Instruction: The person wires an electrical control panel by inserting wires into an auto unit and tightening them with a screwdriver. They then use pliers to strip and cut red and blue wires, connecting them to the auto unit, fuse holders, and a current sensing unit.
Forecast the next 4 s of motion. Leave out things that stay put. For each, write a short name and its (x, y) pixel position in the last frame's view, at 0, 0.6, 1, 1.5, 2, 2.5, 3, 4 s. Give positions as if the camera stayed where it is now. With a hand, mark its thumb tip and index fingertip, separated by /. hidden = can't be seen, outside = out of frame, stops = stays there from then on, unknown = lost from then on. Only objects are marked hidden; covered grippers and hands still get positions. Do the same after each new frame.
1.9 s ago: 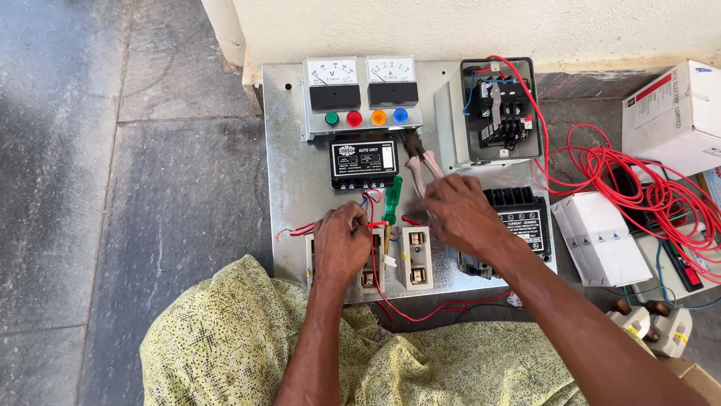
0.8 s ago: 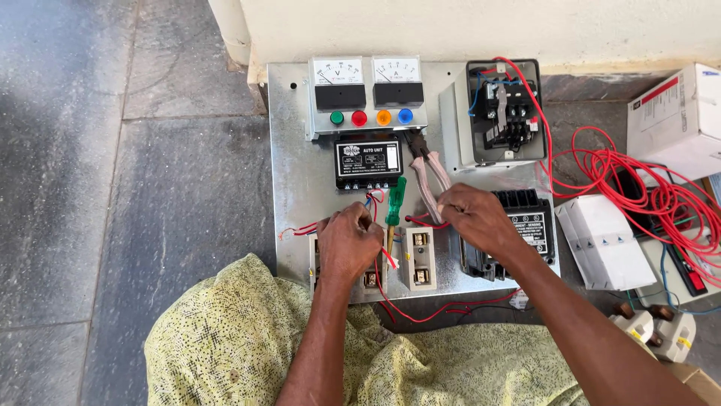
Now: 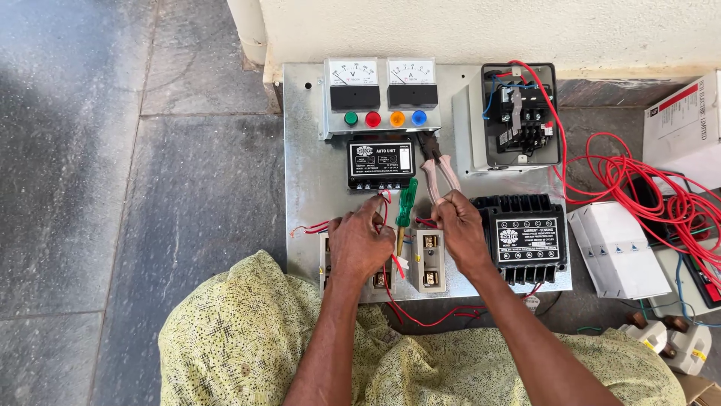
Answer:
left hand: (383, 235)/(378, 198) (384, 236)/(380, 202) (380, 239)/(384, 201) (378, 214)/(384, 203) (380, 203)/(381, 196) (375, 203)/(377, 198) (378, 200)/(383, 199) (370, 200)/(377, 204)
right hand: (441, 203)/(439, 218) (445, 200)/(448, 215) (446, 199)/(453, 213) (436, 203)/(433, 220) (425, 205)/(424, 223) (429, 205)/(426, 221) (431, 204)/(429, 223) (447, 202)/(439, 211)

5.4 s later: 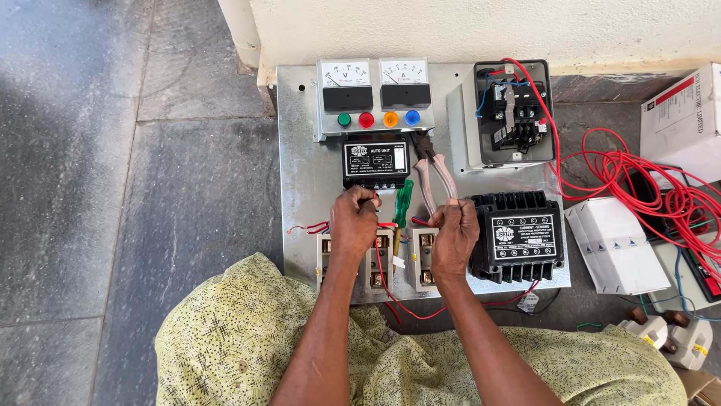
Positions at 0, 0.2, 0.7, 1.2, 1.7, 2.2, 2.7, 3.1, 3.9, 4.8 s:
right hand: (453, 199)/(445, 215) (449, 200)/(440, 212) (447, 200)/(437, 212) (443, 200)/(431, 210) (445, 200)/(435, 215) (444, 201)/(432, 214) (442, 201)/(433, 214) (439, 202)/(428, 216) (445, 201)/(435, 215) (445, 201)/(436, 214)

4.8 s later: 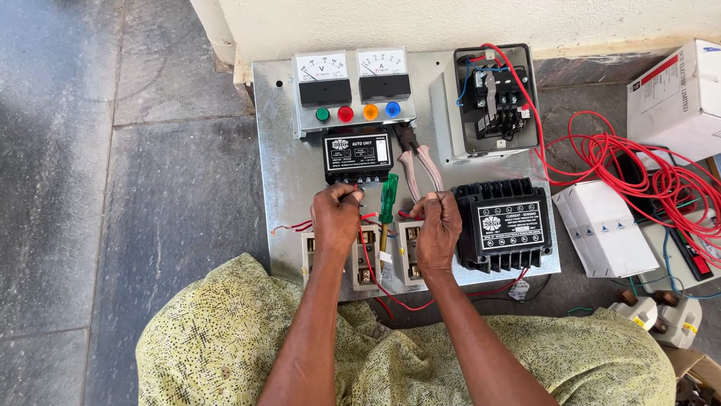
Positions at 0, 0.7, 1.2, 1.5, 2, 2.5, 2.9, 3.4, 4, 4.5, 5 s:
green-handled screwdriver: (385, 215) (385, 215) (387, 213) (392, 204) (394, 180) (392, 177) (392, 177) (400, 159) stops
right hand: (432, 194)/(424, 208) (398, 204)/(399, 214) (376, 217)/(404, 209) (406, 186)/(412, 186) (390, 186)/(405, 187) (414, 201)/(425, 213) (386, 224)/(396, 221) (401, 179)/(409, 183) (399, 234)/(402, 229) (386, 222)/(376, 214) (382, 219)/(380, 217)

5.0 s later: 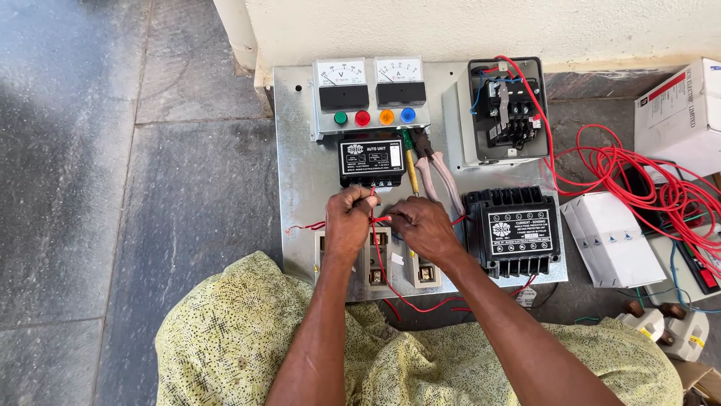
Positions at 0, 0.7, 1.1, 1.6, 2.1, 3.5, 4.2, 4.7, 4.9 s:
left hand: (373, 199)/(376, 198) (387, 216)/(392, 204) (384, 219)/(390, 214) (383, 219)/(389, 214) (386, 219)/(390, 210) (405, 217)/(398, 210) stops
right hand: (392, 219)/(389, 217) (398, 218)/(397, 214) (400, 218)/(398, 215) (413, 224)/(407, 212) (414, 216)/(402, 210) (402, 199)/(406, 198) (400, 198)/(400, 201) (403, 196)/(402, 193) (414, 217)/(396, 198)

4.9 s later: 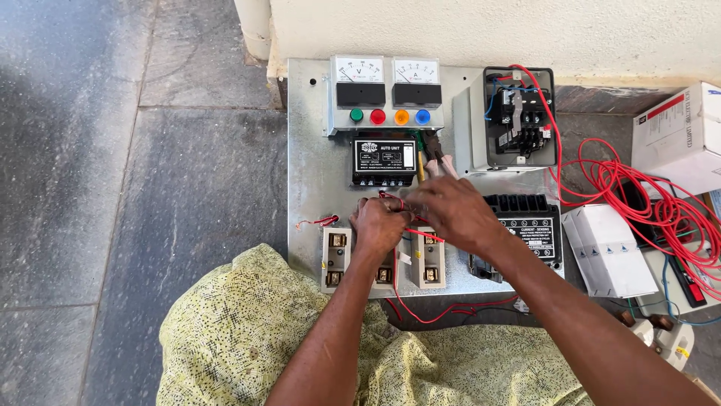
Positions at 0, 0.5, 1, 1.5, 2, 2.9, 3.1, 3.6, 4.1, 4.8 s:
pink-handled pliers: (439, 164) (439, 164) (439, 164) (439, 164) (439, 164) (439, 164) (439, 164) (441, 166) (442, 189) (476, 195)
left hand: (411, 217)/(407, 213) (414, 217)/(406, 214) (415, 217)/(408, 213) (415, 219)/(407, 214) (411, 219)/(408, 213) (393, 204)/(398, 201) (382, 201)/(388, 199) (379, 212)/(396, 197) (388, 211)/(394, 201) (388, 213)/(392, 205)
right hand: (426, 217)/(409, 197) (429, 223)/(416, 212) (414, 207)/(422, 218) (427, 222)/(415, 214) (419, 198)/(427, 196) (424, 212)/(430, 220) (420, 212)/(433, 225) (435, 201)/(463, 172) (461, 206)/(461, 202) (481, 210)/(456, 187)

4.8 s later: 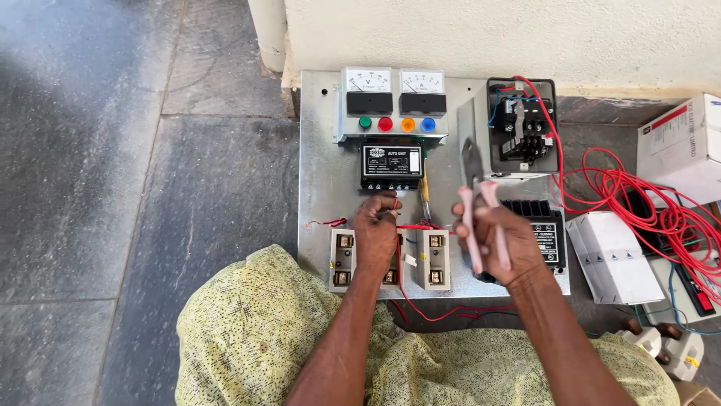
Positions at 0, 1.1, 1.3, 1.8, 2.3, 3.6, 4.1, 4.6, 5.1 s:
pink-handled pliers: (479, 197) (456, 222) (451, 221) (450, 219) (443, 216) (436, 214) (434, 211) stops
right hand: (483, 210)/(459, 189) (473, 246)/(458, 229) (469, 246)/(454, 233) (469, 249)/(448, 227) (459, 237)/(441, 218) (459, 231)/(440, 217) (461, 232)/(453, 227) (454, 226)/(443, 219) (453, 222)/(442, 215)

